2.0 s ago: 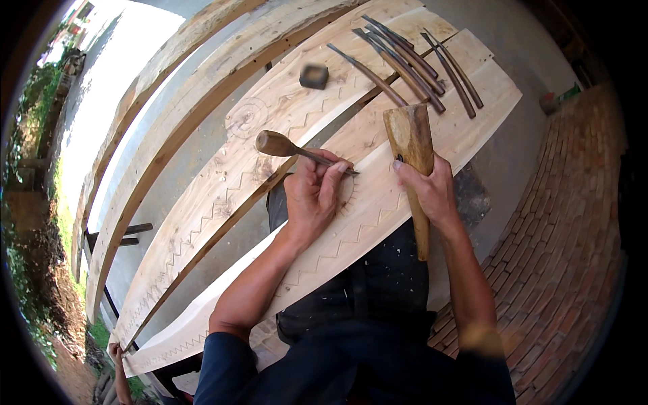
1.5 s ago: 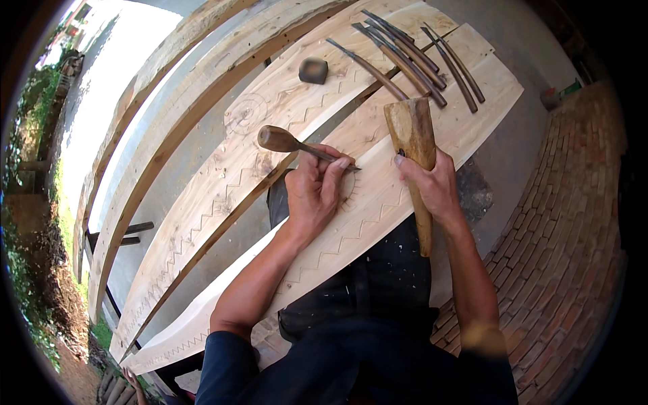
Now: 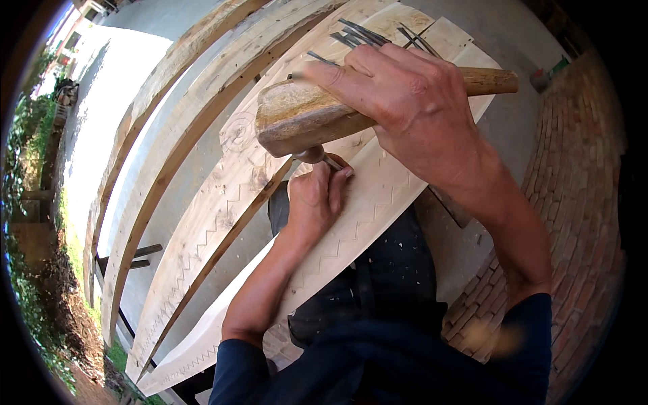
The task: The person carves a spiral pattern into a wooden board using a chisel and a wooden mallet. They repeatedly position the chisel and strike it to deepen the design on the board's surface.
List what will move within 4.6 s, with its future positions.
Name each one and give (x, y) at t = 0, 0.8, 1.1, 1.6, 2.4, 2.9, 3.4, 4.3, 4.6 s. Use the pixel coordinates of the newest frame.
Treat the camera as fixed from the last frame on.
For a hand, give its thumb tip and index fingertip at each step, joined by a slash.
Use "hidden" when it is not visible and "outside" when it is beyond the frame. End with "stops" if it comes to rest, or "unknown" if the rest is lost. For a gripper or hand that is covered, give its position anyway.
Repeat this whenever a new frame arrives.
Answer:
chisel with bulbous wooden handle: (323, 157) (286, 151) (291, 151) (303, 148) (321, 151) (270, 163) (287, 154) (314, 137) (317, 139)
wooden mallet: (349, 109) (404, 148) (404, 149) (402, 150) (384, 28) (420, 139) (412, 151) (409, 150) (404, 145)
left hand: (343, 172)/(337, 173) (328, 159)/(325, 156) (331, 160)/(327, 156) (339, 160)/(333, 158) (347, 162)/(336, 167) (319, 157)/(316, 154) (326, 158)/(322, 154) (336, 155)/(330, 153) (337, 155)/(331, 152)
right hand: (383, 91)/(325, 58) (384, 156)/(391, 145) (385, 158)/(392, 147) (384, 159)/(390, 148) (357, 73)/(321, 29) (398, 142)/(405, 134) (392, 156)/(400, 149) (391, 155)/(400, 151) (390, 152)/(396, 133)

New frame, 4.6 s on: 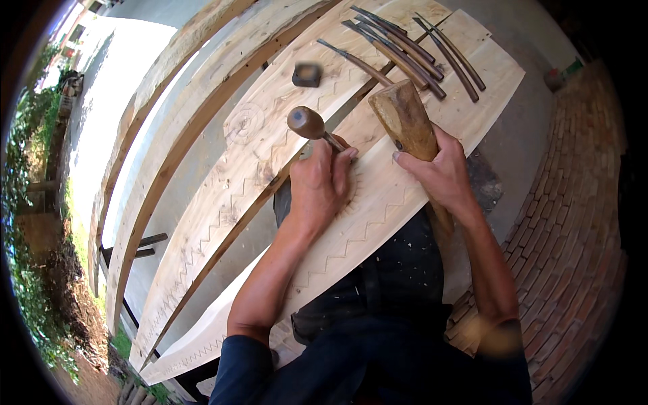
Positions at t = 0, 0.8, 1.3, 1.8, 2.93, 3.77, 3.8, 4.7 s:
chisel with bulbous wooden handle: (323, 134) (315, 145) (262, 148) (282, 146) (294, 144) (310, 147) (306, 144) (285, 202)
wooden mallet: (415, 142) (348, 105) (422, 147) (415, 148) (415, 147) (372, 80) (369, 77) (403, 140)
left hand: (344, 150)/(337, 147) (342, 156)/(334, 163) (308, 144)/(304, 142) (325, 149)/(322, 145) (333, 149)/(328, 146) (333, 154)/(325, 153) (333, 154)/(324, 155) (329, 163)/(321, 158)
right hand: (400, 149)/(407, 129) (380, 88)/(331, 50) (401, 153)/(409, 148) (400, 156)/(406, 149) (399, 156)/(408, 151) (330, 77)/(314, 47) (332, 74)/(316, 48) (389, 154)/(396, 144)

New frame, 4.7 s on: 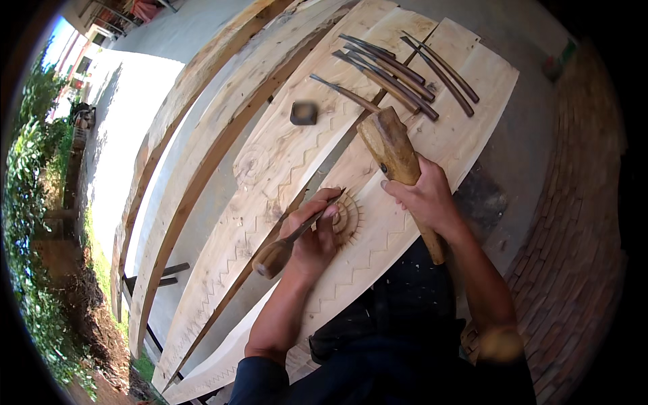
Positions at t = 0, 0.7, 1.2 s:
chisel with bulbous wooden handle: (292, 238) (280, 188) (280, 185)
left hand: (330, 198)/(322, 195) (319, 182)/(315, 180) (320, 183)/(315, 179)

